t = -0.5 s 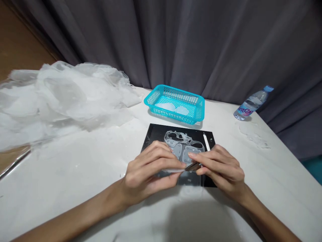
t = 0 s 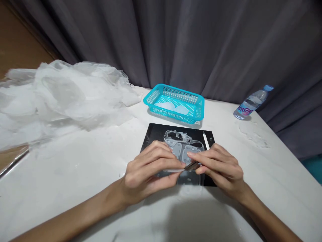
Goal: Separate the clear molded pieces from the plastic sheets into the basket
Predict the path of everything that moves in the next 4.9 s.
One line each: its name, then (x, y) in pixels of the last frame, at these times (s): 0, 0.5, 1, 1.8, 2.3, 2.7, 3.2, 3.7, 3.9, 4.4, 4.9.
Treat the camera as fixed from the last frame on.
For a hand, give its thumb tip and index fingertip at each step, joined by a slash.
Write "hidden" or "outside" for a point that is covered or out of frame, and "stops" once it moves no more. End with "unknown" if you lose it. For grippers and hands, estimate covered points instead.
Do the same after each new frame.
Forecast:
clear molded plastic piece: (173, 170) (172, 170) (173, 169) (177, 166) (177, 165) (176, 166) (175, 163) stops
red-handled thread snips: (193, 165) (193, 166) (193, 165) (209, 133) (198, 150) (197, 152) (194, 156) stops
left hand: (183, 172)/(188, 168) (183, 172)/(188, 168) (184, 171)/(189, 169) (179, 158)/(180, 158) (180, 156)/(180, 155) (179, 156)/(179, 156) (177, 159)/(179, 158) stops
right hand: (199, 168)/(191, 154) (198, 169)/(191, 155) (199, 167)/(190, 154) (210, 136)/(205, 129) (197, 148)/(190, 162) (196, 152)/(191, 162) (194, 157)/(186, 151) stops

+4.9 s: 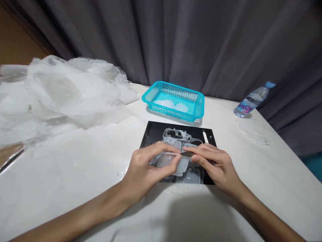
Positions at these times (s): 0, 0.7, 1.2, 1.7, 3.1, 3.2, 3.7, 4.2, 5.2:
clear molded plastic piece: (174, 163) (176, 165) (176, 165) (179, 156) (182, 158) (182, 158) (183, 159) stops
red-handled thread snips: (192, 155) (196, 151) (194, 152) (196, 149) (195, 157) stops
left hand: (176, 158)/(178, 157) (180, 156)/(180, 156) (181, 156)/(180, 157) (179, 152)/(184, 147) (175, 162)/(185, 148) (176, 163)/(185, 149) (177, 164)/(186, 152) (175, 164)/(186, 156) (172, 166)/(186, 156)
right hand: (192, 157)/(183, 150) (196, 151)/(186, 145) (192, 152)/(184, 147) (196, 151)/(187, 144) (196, 159)/(185, 149) (196, 158)/(185, 149) (196, 158)/(186, 148) (197, 159)/(186, 148) (196, 159)/(185, 151)

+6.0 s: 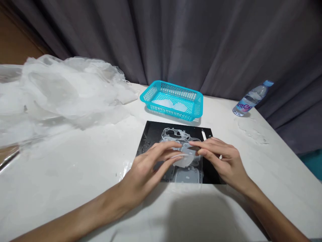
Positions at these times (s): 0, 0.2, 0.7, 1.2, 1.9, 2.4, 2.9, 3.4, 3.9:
clear molded plastic piece: (182, 159) (183, 161) (182, 164) (182, 164) (182, 160) (182, 156) (184, 88) stops
red-handled thread snips: (198, 149) (205, 141) (214, 130) (217, 129) (227, 132) (230, 133) (228, 127) (230, 131) (215, 122)
turquoise plastic basket: (172, 101) (172, 101) (172, 101) (172, 101) (172, 101) (172, 101) (172, 101) (171, 98) (179, 95)
left hand: (176, 161)/(181, 148) (179, 158)/(179, 147) (181, 154)/(179, 151) (181, 151)/(177, 146) (179, 151)/(179, 148) (179, 147)/(172, 147) (173, 85)/(167, 89) (176, 113)/(174, 110) (188, 124)/(187, 120)
right hand: (199, 151)/(190, 143) (204, 140)/(196, 141) (213, 129)/(209, 130) (215, 129)/(214, 130) (227, 132)/(228, 133) (230, 134)/(231, 137) (218, 128)/(220, 130) (231, 138)/(226, 136) (220, 130)/(210, 126)

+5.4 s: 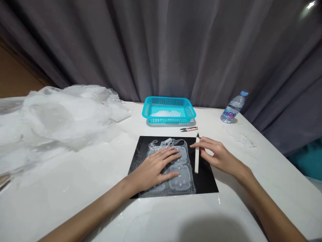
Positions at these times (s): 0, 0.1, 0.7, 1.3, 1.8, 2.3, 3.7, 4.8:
clear molded plastic piece: (179, 155) (179, 155) (179, 155) (179, 155) (179, 155) (179, 155) (178, 153) (171, 157)
white craft knife: (197, 154) (195, 155) (203, 165) (201, 167) (201, 172) (201, 173) (215, 153) (202, 170)
left hand: (178, 175)/(182, 156) (179, 174)/(182, 155) (179, 174)/(181, 157) (180, 175)/(181, 158) (180, 175)/(180, 158) (181, 174)/(180, 158) (178, 156)/(179, 150) (181, 163)/(176, 158)
right hand: (200, 149)/(191, 148) (196, 153)/(191, 151) (186, 165)/(184, 165) (183, 167)/(183, 167) (186, 167)/(185, 170) (185, 168)/(183, 167) (193, 150)/(187, 143) (185, 162)/(184, 163)

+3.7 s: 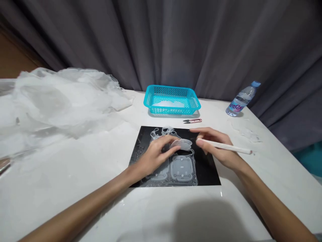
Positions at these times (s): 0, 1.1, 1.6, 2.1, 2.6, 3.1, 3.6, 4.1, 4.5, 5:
clear molded plastic piece: (182, 145) (175, 149) (171, 163) (164, 147) (169, 159) stops
red-handled thread snips: (193, 121) (193, 121) (193, 121) (193, 121) (192, 122) (196, 126) (189, 149) (189, 146) (187, 147) (186, 151)
white craft knife: (224, 146) (206, 162) (205, 168) (206, 150) (192, 166) stops
left hand: (180, 147)/(181, 142) (183, 155)/(178, 149) (182, 156)/(181, 160) (169, 138)/(167, 139) (177, 162)/(172, 153) (177, 153)/(170, 153) (179, 153)/(176, 153) (177, 151)/(176, 152) (176, 153)/(176, 156) (175, 157)/(177, 156)
right hand: (197, 142)/(191, 134) (188, 154)/(186, 155) (186, 155)/(182, 155) (194, 138)/(192, 138) (193, 131)/(188, 122) (198, 124)/(195, 125) (179, 155)/(182, 155) (190, 145)/(188, 160) (190, 148)/(179, 148) (190, 151)/(177, 148)

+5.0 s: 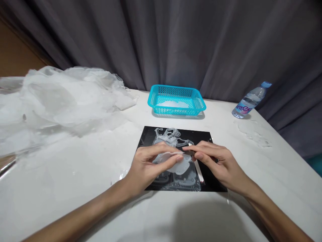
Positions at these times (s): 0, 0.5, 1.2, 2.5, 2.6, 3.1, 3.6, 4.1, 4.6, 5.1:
clear molded plastic piece: (175, 163) (176, 163) (177, 163) (178, 164) (178, 165) (179, 169) (179, 169) (179, 167) stops
red-handled thread snips: (193, 154) (193, 155) (195, 153) (196, 153) (194, 154) (192, 156) (191, 158) (198, 144) (204, 134) (199, 146)
left hand: (180, 159)/(182, 158) (181, 162)/(184, 159) (180, 161)/(184, 158) (180, 161)/(184, 158) (180, 160)/(183, 159) (181, 164)/(183, 165) (180, 165)/(185, 165) (183, 162)/(184, 163) (182, 159)/(182, 150) (182, 158)/(173, 159)
right hand: (196, 154)/(183, 150) (196, 157)/(182, 148) (197, 154)/(184, 148) (197, 153)/(184, 149) (196, 155)/(183, 149) (196, 157)/(182, 151) (195, 159)/(181, 152) (200, 146)/(189, 143) (204, 134)/(201, 132) (199, 148)/(189, 143)

